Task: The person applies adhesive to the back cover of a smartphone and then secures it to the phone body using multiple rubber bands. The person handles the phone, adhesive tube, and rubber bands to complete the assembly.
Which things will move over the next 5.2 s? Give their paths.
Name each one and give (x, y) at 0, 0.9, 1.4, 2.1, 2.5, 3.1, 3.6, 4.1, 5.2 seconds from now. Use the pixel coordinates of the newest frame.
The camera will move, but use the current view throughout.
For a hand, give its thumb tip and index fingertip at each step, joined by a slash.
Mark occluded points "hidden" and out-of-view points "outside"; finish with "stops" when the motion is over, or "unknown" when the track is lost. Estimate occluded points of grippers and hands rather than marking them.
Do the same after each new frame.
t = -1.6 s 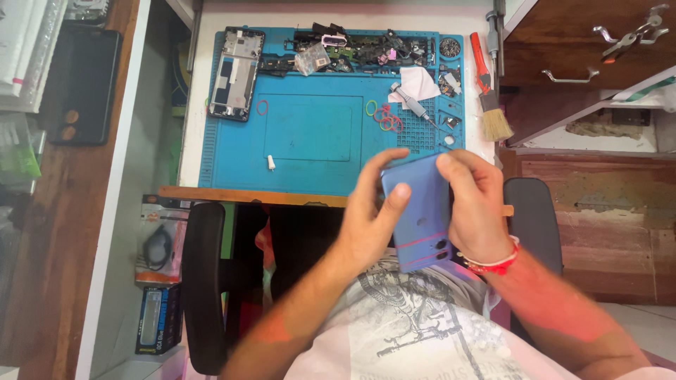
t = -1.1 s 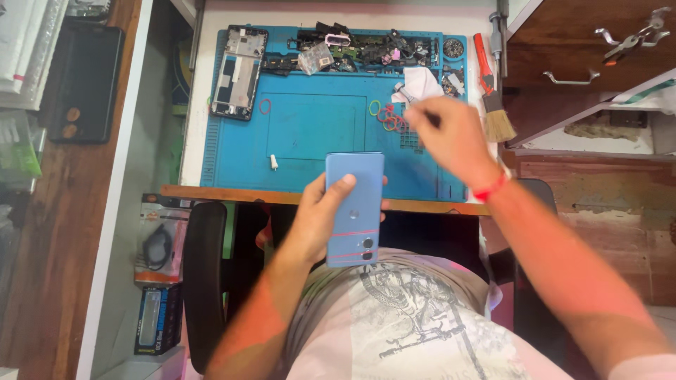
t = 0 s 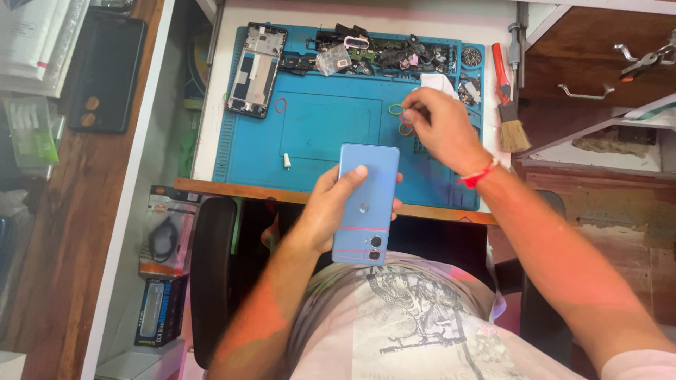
blue smartphone: (365, 204) (384, 217) (372, 209) (425, 202) (409, 212) (418, 263) (421, 240) (438, 219) (444, 214)
pink rubber band: (407, 114) (496, 149) (455, 191) (438, 208) (427, 217) (444, 201) (437, 196) (436, 205) hidden
left hand: (364, 167)/(386, 164) (395, 196)/(408, 196) (372, 181)/(394, 177) (403, 226)/(411, 202) (411, 227)/(414, 210) (417, 201)/(454, 215) (421, 206)/(447, 203) (439, 218)/(434, 190) (425, 203)/(437, 199)
right hand: (407, 115)/(407, 106) (626, 161)/(558, 128) (593, 223)/(560, 217) (483, 324)/(425, 213) (444, 259)/(442, 231) (472, 212)/(475, 212) (486, 210)/(489, 193) (471, 207)/(470, 191) (458, 216)/(470, 203)

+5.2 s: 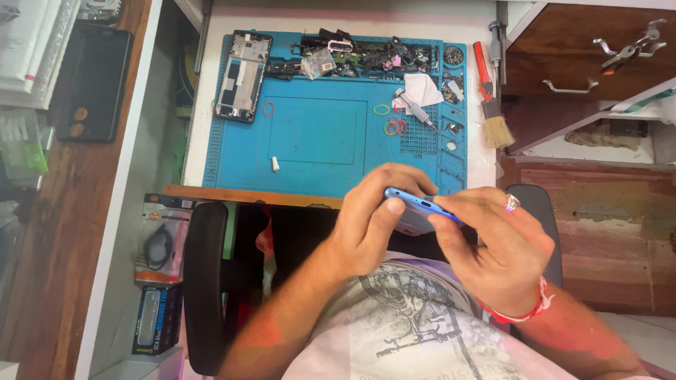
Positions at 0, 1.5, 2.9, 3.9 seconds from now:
blue smartphone: (420, 209) (414, 212) (420, 211) (437, 213)
left hand: (399, 198)/(414, 194) (414, 212)/(413, 189) (424, 215)/(415, 192) (421, 197)/(426, 192)
right hand: (435, 210)/(445, 197) (406, 241)/(434, 201) (421, 231)/(440, 200) (441, 212)/(457, 210)

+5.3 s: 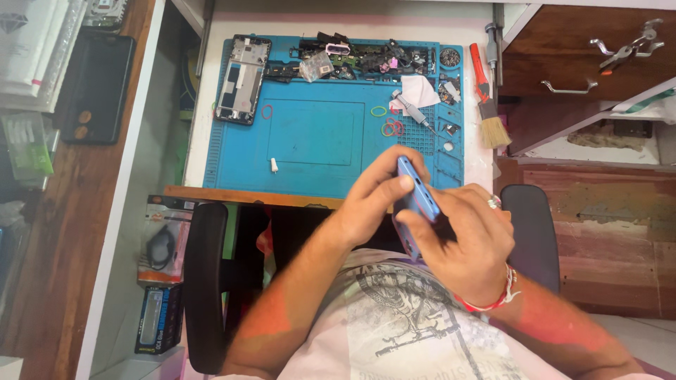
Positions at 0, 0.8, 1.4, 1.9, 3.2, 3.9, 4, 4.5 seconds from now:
blue smartphone: (416, 201) (409, 202) (415, 200) (415, 198) (415, 198) (417, 198) (418, 197) (431, 193)
pink rubber band: hidden (414, 179) (420, 171) (419, 171) (420, 177) (426, 179) (428, 179) (430, 168)
left hand: (409, 181)/(420, 171) (399, 153)/(420, 153) (404, 146)/(426, 152) (402, 154)/(430, 149) (412, 165)/(428, 155) (412, 159)/(424, 154) (415, 162)/(426, 156) (422, 172)/(431, 165)
right hand: (401, 212)/(428, 188) (399, 208)/(419, 168) (411, 201)/(430, 162) (413, 200)/(429, 162) (414, 203)/(431, 165) (423, 196)/(433, 168) (427, 190)/(438, 167) (441, 184)/(452, 179)

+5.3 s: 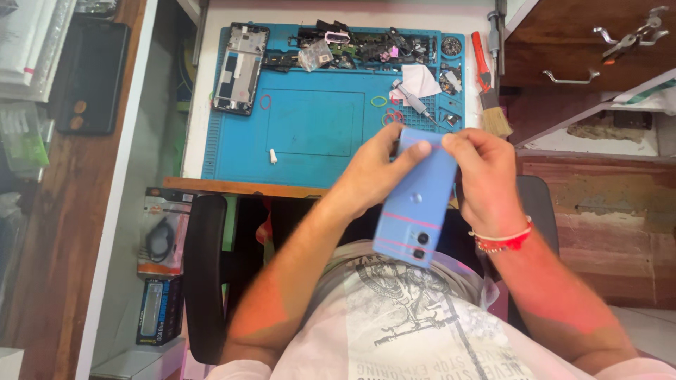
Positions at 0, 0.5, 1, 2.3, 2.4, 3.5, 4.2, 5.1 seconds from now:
blue smartphone: (416, 197) (405, 191) (407, 182) (339, 196) (336, 194) (363, 158) (404, 161) (419, 167)
pink rubber band: (431, 144) (427, 139) (418, 128) (333, 147) (328, 145) (369, 107) (431, 141) (434, 161)
green rubber band: (378, 100) (378, 100) (378, 100) (378, 100) (378, 100) hidden (417, 119) (406, 165)
left hand: (428, 148)/(420, 140) (419, 154)/(434, 144) (414, 149)/(413, 120) (323, 169)/(353, 164) (313, 167)/(348, 164) (359, 158)/(378, 155) (385, 191)/(388, 171) (364, 189)/(401, 164)
right hand: (448, 140)/(445, 150) (453, 133)/(442, 153) (431, 150)/(434, 119) (403, 141)/(395, 130) (415, 127)/(407, 119) (390, 144)/(385, 147) (491, 212)/(445, 113) (515, 201)/(423, 147)

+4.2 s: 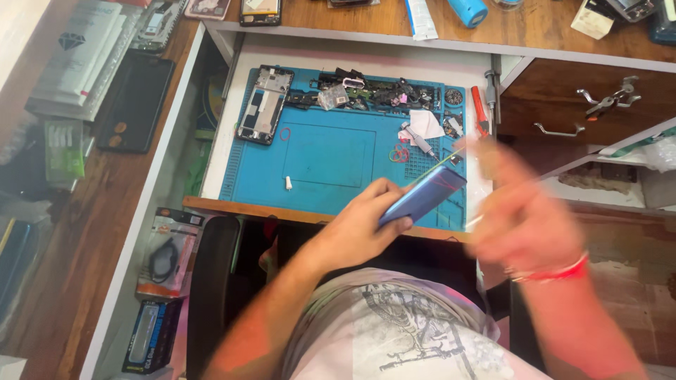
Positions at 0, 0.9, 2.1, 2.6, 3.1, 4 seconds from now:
blue smartphone: (423, 197) (441, 204) (384, 194) (332, 159) (351, 157) (367, 143)
pink rubber band: (448, 180) (454, 199) (390, 141) (329, 116) (350, 113) (380, 110)
green rubber band: (444, 161) (431, 201) (385, 167) (331, 136) (351, 134) (368, 133)
left hand: (404, 223)/(406, 205) (388, 220)/(424, 199) (371, 191)/(393, 177) (320, 169)/(344, 155) (337, 165)/(358, 154) (376, 177)/(346, 156)
right hand: (507, 248)/(467, 158) (531, 239)/(442, 186) (466, 174)/(467, 169) (403, 161)/(400, 154) (421, 150)/(419, 148) (412, 165)/(417, 163)

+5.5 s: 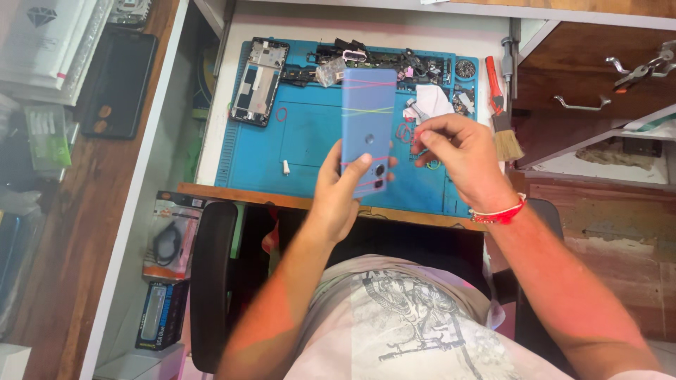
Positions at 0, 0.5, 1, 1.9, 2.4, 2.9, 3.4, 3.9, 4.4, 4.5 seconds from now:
blue smartphone: (368, 133) (389, 152) (438, 169) (441, 216) (432, 189) (453, 200) (445, 194) (405, 171) (348, 197) (358, 199)
pink rubber band: (370, 84) (400, 101) (467, 145) (470, 205) (467, 149) (474, 138) (463, 132) (402, 117) (340, 160) (355, 165)
green rubber band: (369, 111) (394, 126) (446, 171) (443, 206) (442, 173) (460, 169) (451, 163) (404, 145) (360, 179) (374, 181)
pink rubber band: (418, 141) (460, 132) (522, 117) (454, 230) (428, 202) (445, 200) (439, 192) (406, 175) (359, 202) (370, 202)
left hand: (364, 153)/(372, 139) (384, 165)/(402, 164) (406, 195)/(416, 185) (388, 218)/(398, 211) (404, 204)/(418, 197) (423, 204)/(452, 212) (418, 199)/(446, 209) (391, 181)/(400, 169) (349, 166)/(371, 158) (363, 174)/(377, 156)
right hand: (424, 135)/(418, 133) (419, 161)/(410, 140) (599, 177)/(550, 175) (584, 240)/(451, 190) (447, 224)/(445, 218) (467, 214)/(468, 212) (458, 215)/(455, 204) (427, 206)/(420, 202) (425, 170)/(419, 163) (414, 152)/(414, 139)

